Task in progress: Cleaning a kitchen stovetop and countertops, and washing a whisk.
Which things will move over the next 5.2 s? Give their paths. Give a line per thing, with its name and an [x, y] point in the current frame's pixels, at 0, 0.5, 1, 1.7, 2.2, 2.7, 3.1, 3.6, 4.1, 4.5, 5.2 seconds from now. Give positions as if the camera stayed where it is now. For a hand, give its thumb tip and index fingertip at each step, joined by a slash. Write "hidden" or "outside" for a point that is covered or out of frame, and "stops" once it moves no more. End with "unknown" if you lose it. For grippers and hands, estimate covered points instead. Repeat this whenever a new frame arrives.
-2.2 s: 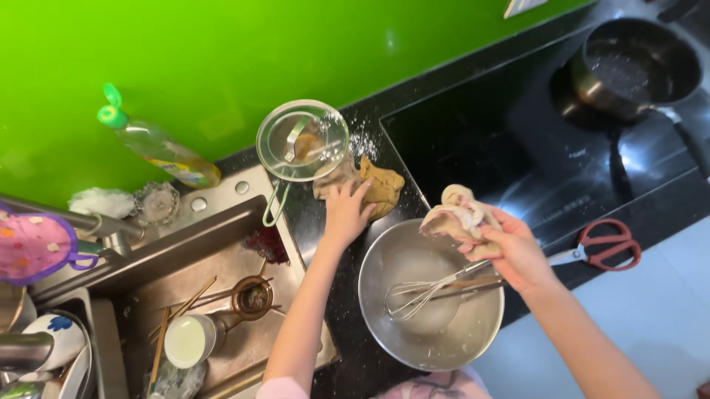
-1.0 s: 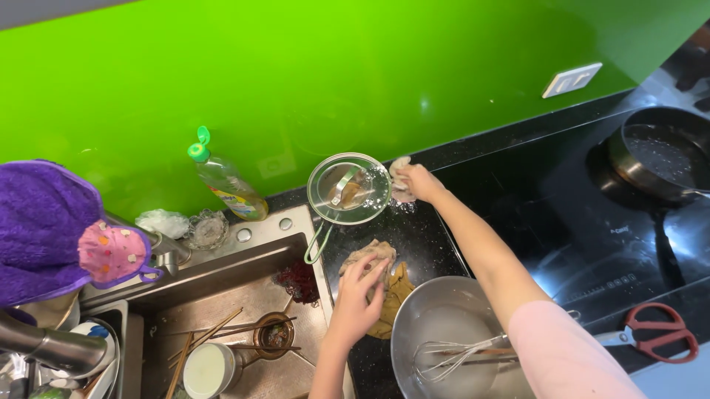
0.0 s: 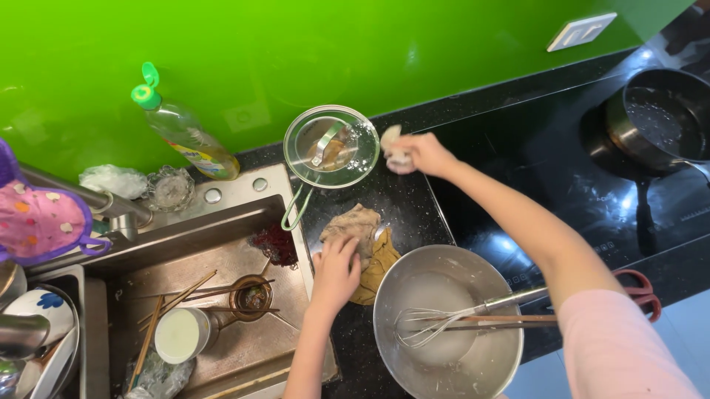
cream cleaning cloth with pink stains: [396, 151] [383, 126] [396, 212] [404, 210] [361, 217] [262, 255] [278, 252] [379, 165] [345, 129] [346, 141] [336, 186]
beige-brown rag: [352, 229] [350, 225] [350, 229] [336, 260] [319, 274] [290, 307] [297, 295] [306, 301] stops
mustard yellow rag: [376, 266] [376, 266] [376, 266] [368, 283] [360, 290] [330, 307] [342, 313] stops
left hand: [355, 257]/[357, 239] [344, 270]/[343, 253] [346, 269]/[347, 250] [364, 310]/[350, 274] [354, 320]/[340, 286] [342, 337]/[337, 307] [344, 326]/[336, 294] [310, 278]/[300, 260] [288, 235]/[266, 220] [287, 236]/[270, 226] [287, 236]/[271, 226]
right hand: [400, 155]/[385, 149] [383, 145]/[372, 136] [413, 206]/[396, 215] [408, 214]/[398, 211] [359, 219]/[359, 211] [273, 260]/[260, 254] [283, 248]/[268, 241] [383, 165]/[371, 151] [352, 132]/[341, 124] [354, 153]/[339, 145] [346, 194]/[332, 192]

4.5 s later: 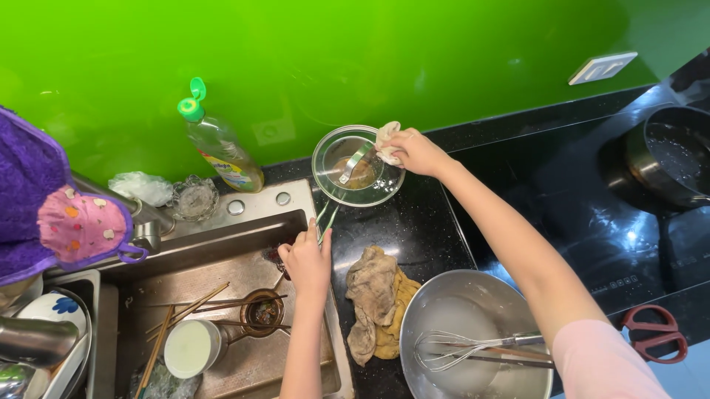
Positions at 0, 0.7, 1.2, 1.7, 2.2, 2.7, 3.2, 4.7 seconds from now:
cream cleaning cloth with pink stains: [388, 143] [379, 185] [403, 180] [397, 133] [417, 185] [400, 139] [411, 167] [404, 154]
left hand: [328, 230]/[312, 219] [328, 230]/[312, 220] [328, 233]/[306, 217] [326, 233]/[312, 224] [325, 233]/[311, 224] [327, 234]/[313, 223] [326, 234]/[312, 223] [345, 283]/[341, 268]
right hand: [395, 156]/[381, 147] [388, 194]/[374, 191] [407, 171]/[395, 170] [398, 150]/[388, 140] [423, 172]/[407, 176] [399, 150]/[393, 141] [414, 180]/[407, 173] [391, 168]/[387, 139]

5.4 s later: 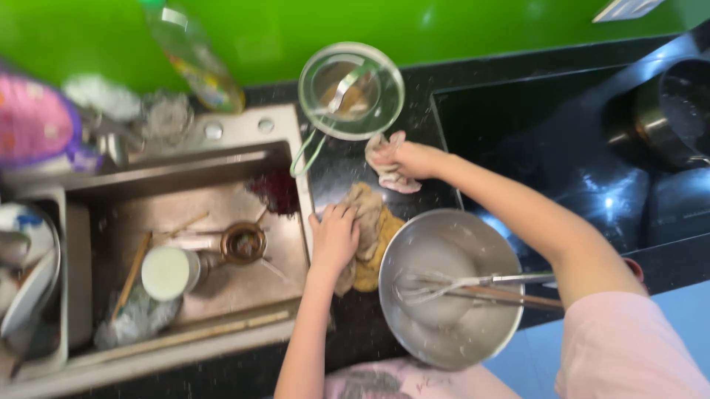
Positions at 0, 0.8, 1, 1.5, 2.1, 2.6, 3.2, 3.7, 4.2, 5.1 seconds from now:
cream cleaning cloth with pink stains: [388, 162] [258, 225] [240, 239] [370, 185] [407, 107] [371, 92] [375, 111] [383, 148] [394, 98] [389, 121]
beige-brown rag: [362, 222] [341, 259] stops
left hand: [355, 223]/[352, 207] [226, 256]/[214, 244] [198, 263]/[189, 252] [269, 195]/[264, 183] [347, 119]/[345, 111] [338, 111]/[339, 116] [341, 113]/[341, 112] [346, 110]/[343, 107] [339, 110]/[342, 109] [340, 110]/[337, 109]
right hand: [389, 169]/[372, 163] [276, 222]/[254, 225] [254, 233]/[237, 231] [370, 180]/[360, 162] [408, 95]/[408, 87] [368, 96]/[364, 90] [370, 108]/[371, 100] [380, 144]/[377, 140] [389, 91]/[386, 84] [380, 107]/[396, 101]

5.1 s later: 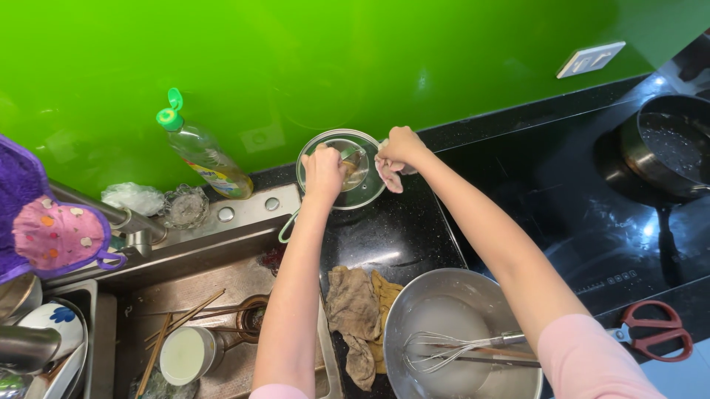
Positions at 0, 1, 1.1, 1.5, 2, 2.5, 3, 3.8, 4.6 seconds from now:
cream cleaning cloth with pink stains: [389, 170] [393, 170] [391, 168] [394, 215] [310, 262] [262, 301] [425, 229] [346, 298] [290, 384]
beige-brown rag: [354, 313] [354, 313] [354, 313] [354, 313] [354, 313] [354, 313] [352, 259] [341, 223] [341, 223]
mustard yellow rag: [383, 308] [383, 308] [383, 308] [383, 308] [383, 308] [383, 308] [397, 277] [382, 209] [382, 209]
left hand: [341, 167]/[339, 167] [358, 206]/[346, 184] [358, 219]/[346, 196] [308, 306]/[295, 287] outside [325, 393]/[316, 378] [369, 299]/[371, 268] [289, 330]/[272, 312] outside
right hand: [379, 158]/[394, 151] [391, 165]/[387, 158] [387, 167]/[381, 161] [389, 220]/[381, 211] [322, 275]/[305, 265] [274, 308]/[257, 291] [422, 234]/[418, 214] [346, 322]/[339, 295] outside/[279, 392]

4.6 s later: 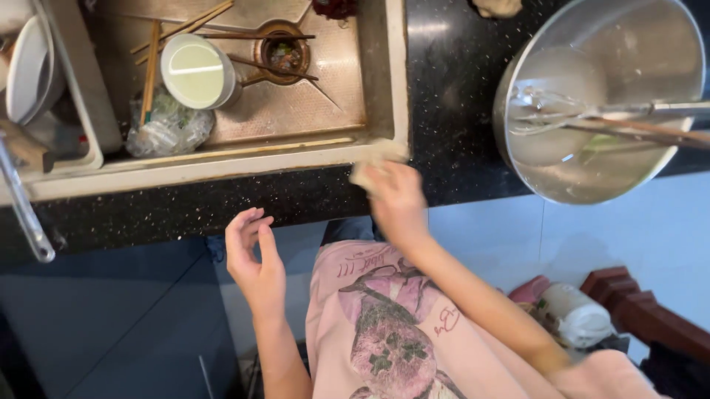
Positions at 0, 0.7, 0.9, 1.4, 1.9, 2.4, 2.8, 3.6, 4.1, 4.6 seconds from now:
cream cleaning cloth with pink stains: [377, 164] [459, 249] [511, 276] [640, 263] outside [591, 249] [676, 225] [467, 259] [671, 291] outside
steel mixing bowl: [599, 98] [599, 98] [599, 98] [621, 161] [590, 163] [608, 158] [624, 139] [612, 152] stops
left hand: [264, 225]/[254, 211] [380, 194]/[368, 156] [477, 185]/[462, 133] [531, 171]/[523, 138] [514, 195]/[502, 168] [530, 199]/[520, 174] [539, 185]/[530, 162] [578, 202]/[561, 172] outside outside
right hand: [375, 194]/[367, 168] [453, 264]/[464, 249] [514, 283]/[525, 274] [644, 269]/[652, 259] [707, 228]/outside [592, 252]/[590, 238] [667, 236]/[672, 222] [471, 274]/[470, 253] [688, 305]/[686, 284] outside

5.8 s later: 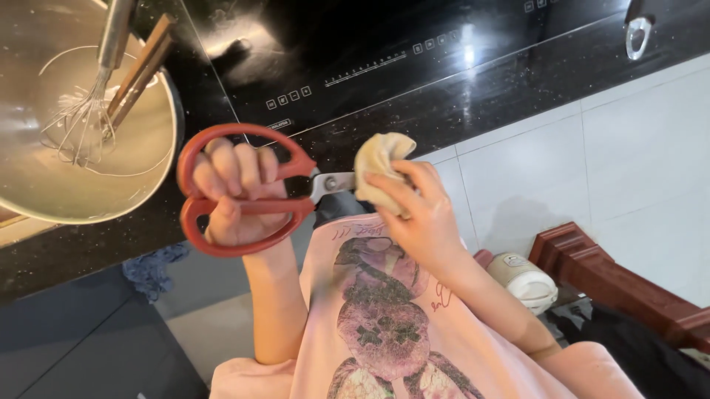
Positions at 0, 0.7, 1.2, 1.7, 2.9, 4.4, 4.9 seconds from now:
cream cleaning cloth with pink stains: [383, 170] [454, 48] [215, 210] [223, 174] [195, 277] hidden hidden
red-handled scissors: [294, 186] [177, 271] [115, 301] outside outside [7, 373] [63, 347]
left hand: [225, 206]/[216, 199] [101, 324]/[110, 319] [45, 348]/[48, 345] outside outside [42, 349]/[24, 360] [89, 329]/[75, 335]
right hand: [384, 206]/[377, 178] [440, 69]/[446, 45] [244, 223]/[224, 215] [225, 199]/[215, 180] [199, 272]/[200, 251] [222, 248]/[218, 238] [201, 184]/[191, 157]

